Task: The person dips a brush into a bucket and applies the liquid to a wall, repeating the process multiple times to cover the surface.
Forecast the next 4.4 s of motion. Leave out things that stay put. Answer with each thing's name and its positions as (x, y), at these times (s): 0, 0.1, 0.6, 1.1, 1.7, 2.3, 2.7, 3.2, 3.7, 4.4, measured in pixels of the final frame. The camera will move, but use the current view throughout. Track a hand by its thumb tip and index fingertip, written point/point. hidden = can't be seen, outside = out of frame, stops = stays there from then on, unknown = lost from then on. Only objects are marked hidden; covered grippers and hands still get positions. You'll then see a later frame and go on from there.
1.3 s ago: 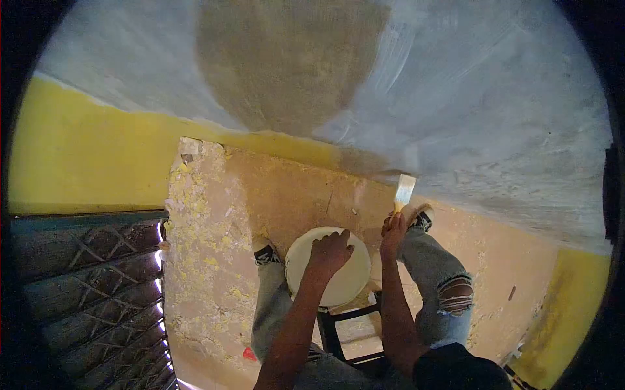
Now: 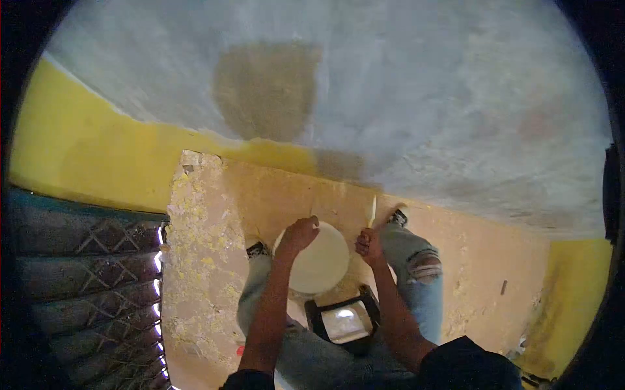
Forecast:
paintbrush with yellow handle: (372, 216) (382, 227) (341, 276) (346, 284) (356, 281) (360, 293) (345, 266) (334, 258) (339, 249) (362, 235)
white paint bucket: (312, 257) (312, 257) (312, 257) (312, 257) (312, 257) (312, 257) (309, 262) (311, 257) (320, 256) (341, 249)
left hand: (316, 231)/(314, 226) (321, 244)/(318, 241) (336, 324)/(341, 318) (322, 320)/(324, 309) (342, 323)/(345, 311) (338, 317)/(350, 313) (296, 293)/(300, 295) (288, 278)/(280, 277) (297, 281)/(291, 275) (348, 304)/(339, 299)
right hand: (367, 227)/(365, 235) (379, 240)/(378, 253) (350, 294)/(349, 289) (352, 309)/(346, 301) (353, 302)/(354, 301) (369, 305)/(362, 314) (343, 282)/(342, 280) (339, 264)/(340, 262) (347, 259)/(347, 253) (365, 246)/(367, 244)

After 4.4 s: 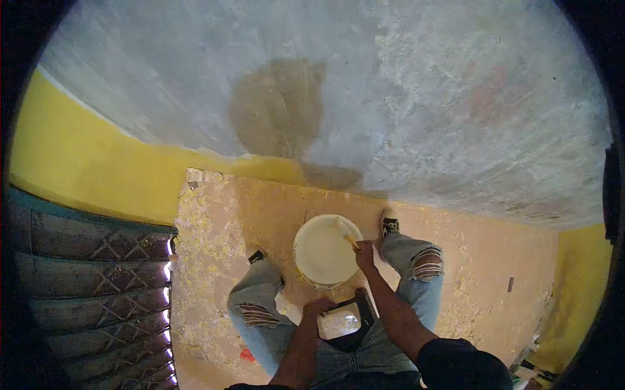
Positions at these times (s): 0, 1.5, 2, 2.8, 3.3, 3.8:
paintbrush with yellow handle: (348, 237) (338, 238) (321, 239) (324, 233) (317, 252) (316, 241)
left hand: (335, 302)/(329, 298) (307, 250)/(293, 240) (308, 255)/(292, 237) (305, 257)/(292, 240) stops
right hand: (351, 247)/(353, 245) (343, 243)/(344, 240) (321, 240)/(324, 237) (323, 230)/(325, 230) (321, 244)/(322, 246) (312, 241)/(316, 239)

